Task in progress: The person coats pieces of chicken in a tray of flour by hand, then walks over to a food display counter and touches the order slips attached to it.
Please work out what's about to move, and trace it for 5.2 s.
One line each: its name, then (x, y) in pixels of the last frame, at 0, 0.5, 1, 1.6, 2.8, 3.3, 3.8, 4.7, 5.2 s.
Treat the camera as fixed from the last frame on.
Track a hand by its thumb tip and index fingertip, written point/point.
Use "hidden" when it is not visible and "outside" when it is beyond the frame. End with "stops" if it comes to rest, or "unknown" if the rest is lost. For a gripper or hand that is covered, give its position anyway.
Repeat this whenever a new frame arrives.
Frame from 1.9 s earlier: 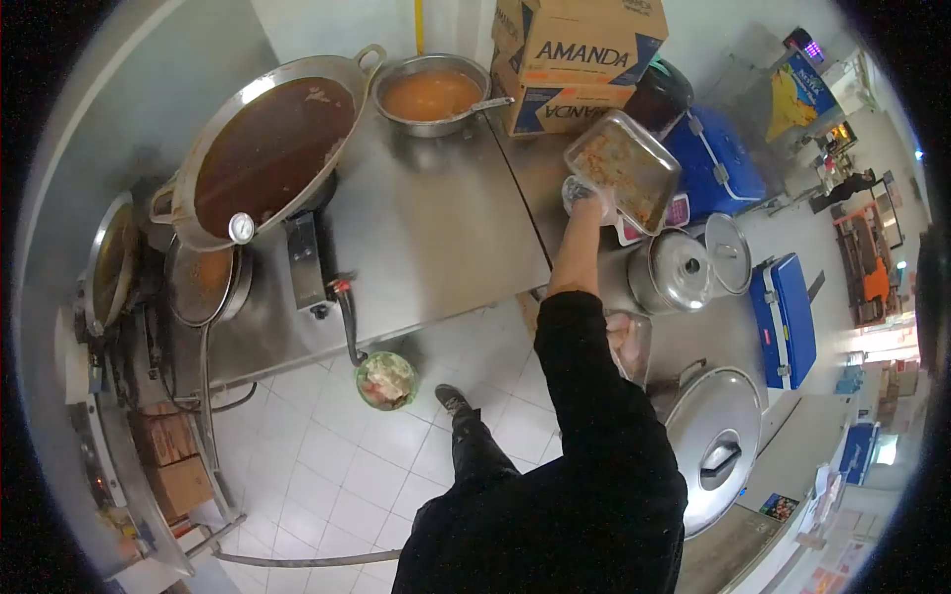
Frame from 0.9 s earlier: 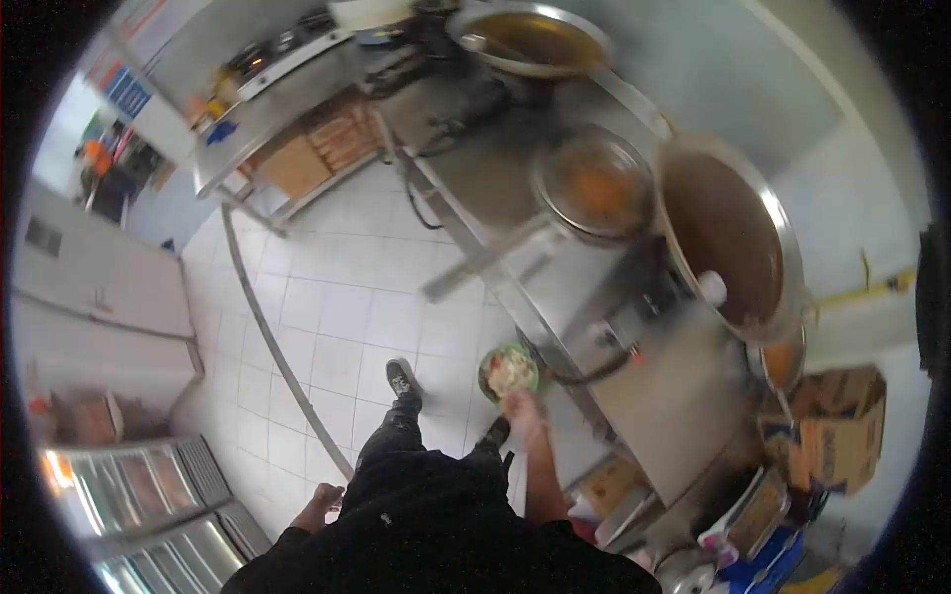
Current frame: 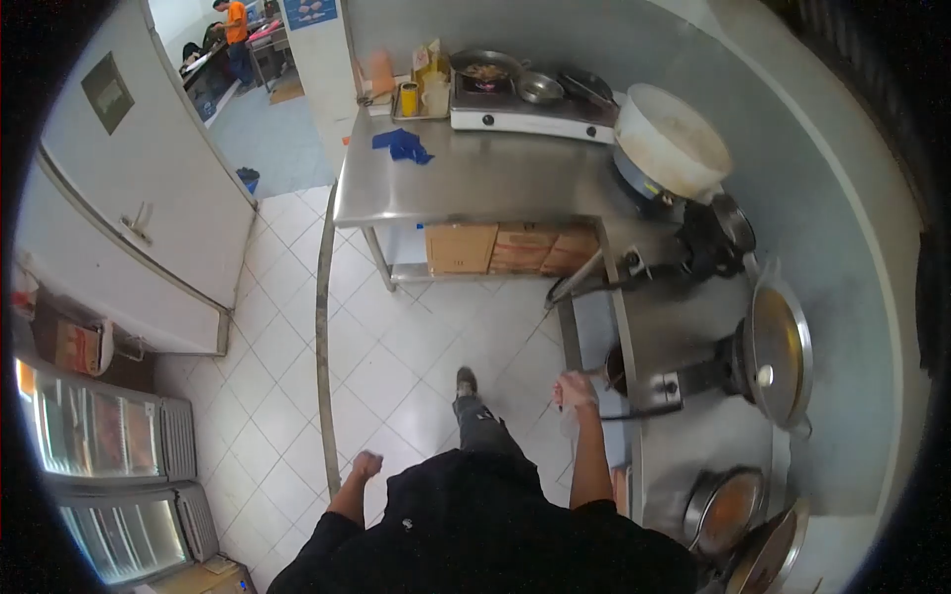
wire skimmer with long handle: (484, 76) (484, 76) (493, 69) (488, 55) (488, 65) (482, 68) (488, 71) stops
left hand: (381, 454)/(378, 459) (383, 361)/(384, 369) (367, 266)/(371, 275) (387, 282)/(390, 289) (391, 270)/(393, 278) (391, 264)/(393, 274) (392, 261)/(394, 269) (386, 272)/(384, 280) (386, 273)/(384, 279)
right hand: (557, 369)/(557, 380) (505, 92)/(498, 104) (504, 92)/(506, 93) (520, 75)/(523, 80) (492, 72)/(493, 75) (483, 72)/(482, 75) (484, 77)/(484, 80) (495, 67)/(489, 80) (514, 99)/(506, 110)

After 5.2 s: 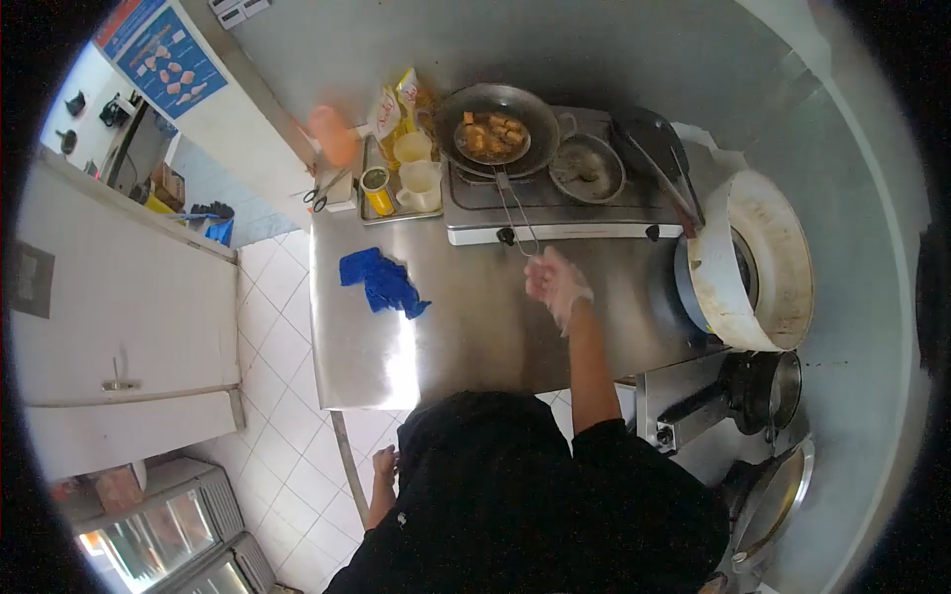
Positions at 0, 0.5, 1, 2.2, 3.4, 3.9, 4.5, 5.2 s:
left hand: (397, 443)/(394, 441) (389, 443)/(392, 446) (393, 449)/(396, 459) (455, 450)/(455, 450) outside outside outside outside
right hand: (552, 244)/(537, 257) (547, 297)/(537, 308) (565, 321)/(558, 328) (421, 590)/(420, 584) outside outside outside outside

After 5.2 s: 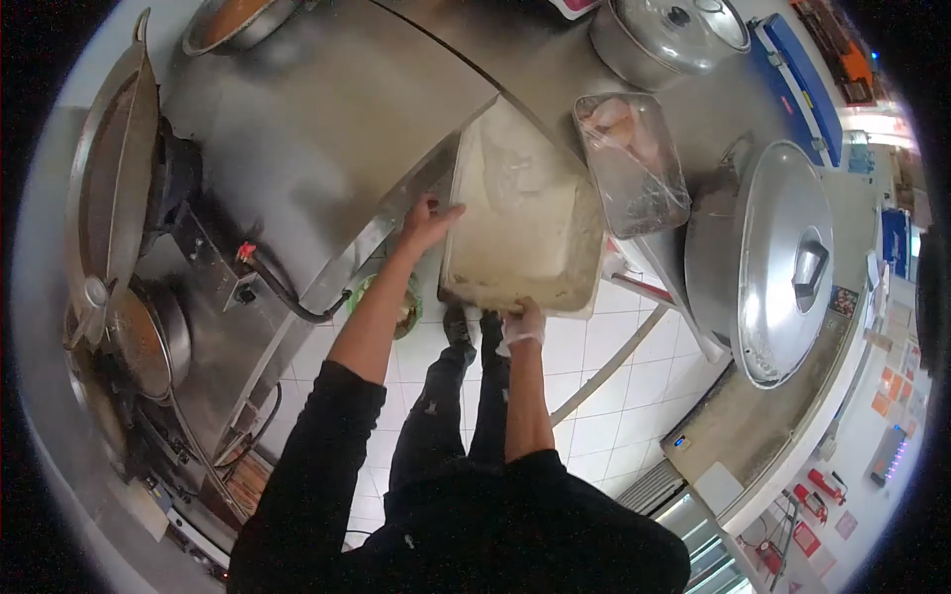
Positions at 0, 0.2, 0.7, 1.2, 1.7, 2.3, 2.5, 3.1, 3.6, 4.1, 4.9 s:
large tray of flour: (523, 215) (535, 245) (520, 358) (390, 272) (344, 94) (355, 90) stops
left hand: (457, 206)/(434, 195) (475, 241)/(460, 223) (475, 424)/(462, 411) (343, 398)/(337, 391) (381, 195)/(392, 187) (427, 112)/(444, 127) (553, 108)/(538, 116) (623, 181)/(619, 113) (664, 215)/(679, 198) (631, 239)/(656, 222) (626, 230)/(638, 223)
right hand: (515, 294)/(516, 290) (541, 352)/(541, 342) (595, 458)/(596, 455) (616, 302)/(606, 288) (513, 1)/(514, 7) outside (651, 71)/(647, 75) (652, 217)/(653, 204) (666, 239)/(671, 229) (659, 249)/(662, 226) (649, 240)/(649, 218)

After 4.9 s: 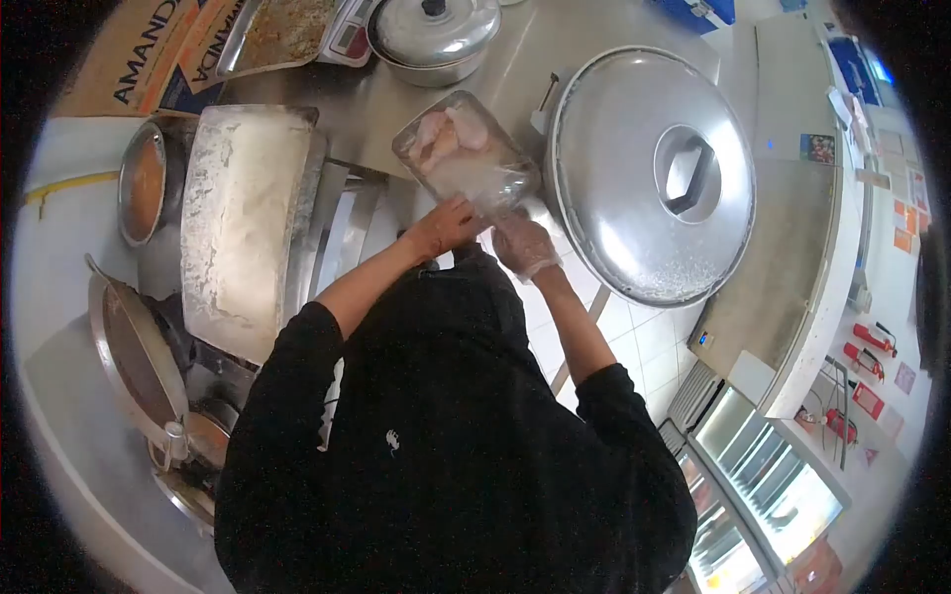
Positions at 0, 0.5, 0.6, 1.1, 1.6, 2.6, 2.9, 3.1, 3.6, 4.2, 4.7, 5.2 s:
plastic-wrapped metal chicken tray: (465, 156) (462, 165) (460, 163) (460, 161) (457, 164) (409, 157) (409, 154) (420, 167) (408, 158) (411, 153) (400, 156) (390, 161)
raw chicken pieces: hidden hidden hidden hidden hidden hidden (476, 171) (342, 163) (250, 184) stops
raw chicken drumstick: hidden hidden hidden hidden hidden hidden hidden hidden hidden hidden (469, 181) (270, 192)
left hand: (470, 231)/(476, 221) (451, 234)/(453, 226) (451, 233)/(455, 225) (450, 239)/(452, 236) (440, 235)/(452, 230) (421, 235)/(420, 233) (426, 224)/(423, 228) (430, 222)/(425, 227) (430, 224)/(428, 227) (426, 231)/(422, 230) (422, 227)/(422, 210) (422, 237)/(418, 219)
right hand: (499, 225)/(491, 207) (505, 220)/(508, 202) (491, 228)/(495, 211) (435, 180)/(434, 142) (437, 191)/(435, 158) (425, 201)/(425, 187) (459, 195)/(460, 188) (316, 196)/(312, 189) (374, 167)/(378, 158) (405, 193)/(388, 168) (434, 195)/(421, 195) (338, 194)/(340, 176)

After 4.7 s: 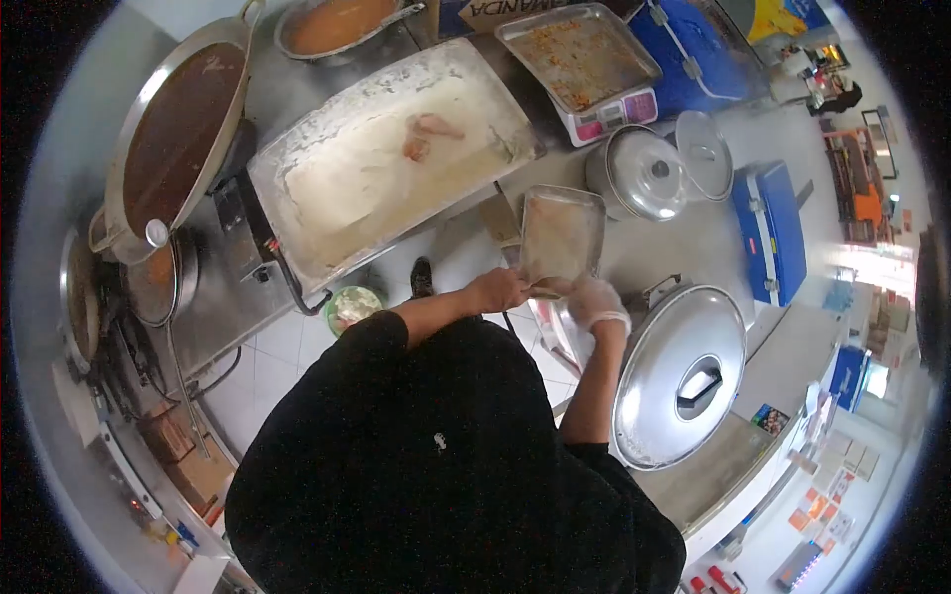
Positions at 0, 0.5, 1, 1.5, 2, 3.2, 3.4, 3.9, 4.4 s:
plastic-wrapped metal chicken tray: (562, 239) (558, 238) (563, 241) (562, 243) (562, 241) (555, 238) (535, 246) (551, 242) (559, 243)
raw chicken drumstick: (559, 285) (428, 149) stops
left hand: (524, 293)/(533, 282) (522, 301)/(531, 287) (531, 281)/(524, 275) (527, 275)/(510, 277) (538, 288)/(526, 287) (472, 268)/(464, 262) (420, 271)/(414, 268) (369, 207)/(365, 205) (304, 230)/(291, 218)
right hand: (570, 288)/(558, 278) (534, 232)/(540, 220) (565, 287)/(569, 284) (545, 286)/(545, 280) (536, 288)/(545, 280) (555, 238)/(559, 237) (496, 183)/(504, 179) (518, 227)/(522, 222) (537, 254)/(543, 251)

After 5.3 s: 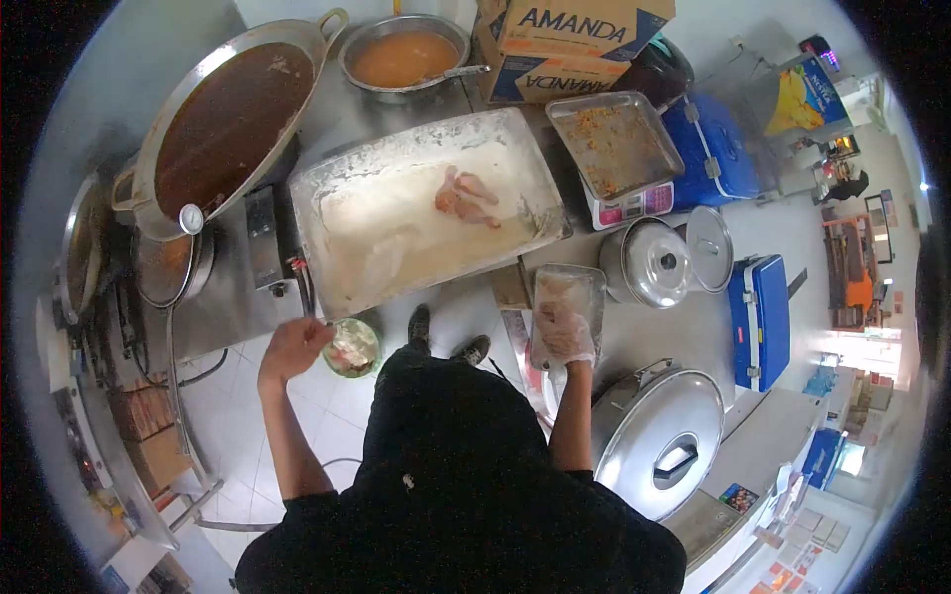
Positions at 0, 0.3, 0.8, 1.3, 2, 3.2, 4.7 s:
left hand: (331, 326)/(324, 325) (351, 390)/(341, 397) (355, 422)/(358, 426) (348, 368)/(353, 375) (403, 286)/(406, 296) (394, 300)/(395, 310) (353, 406)/(353, 410)
right hand: (541, 311)/(544, 304) (532, 246)/(536, 245) (492, 211)/(499, 203) (469, 202)/(465, 179) (502, 206)/(510, 206) (503, 208)/(513, 212) (478, 210)/(485, 207)

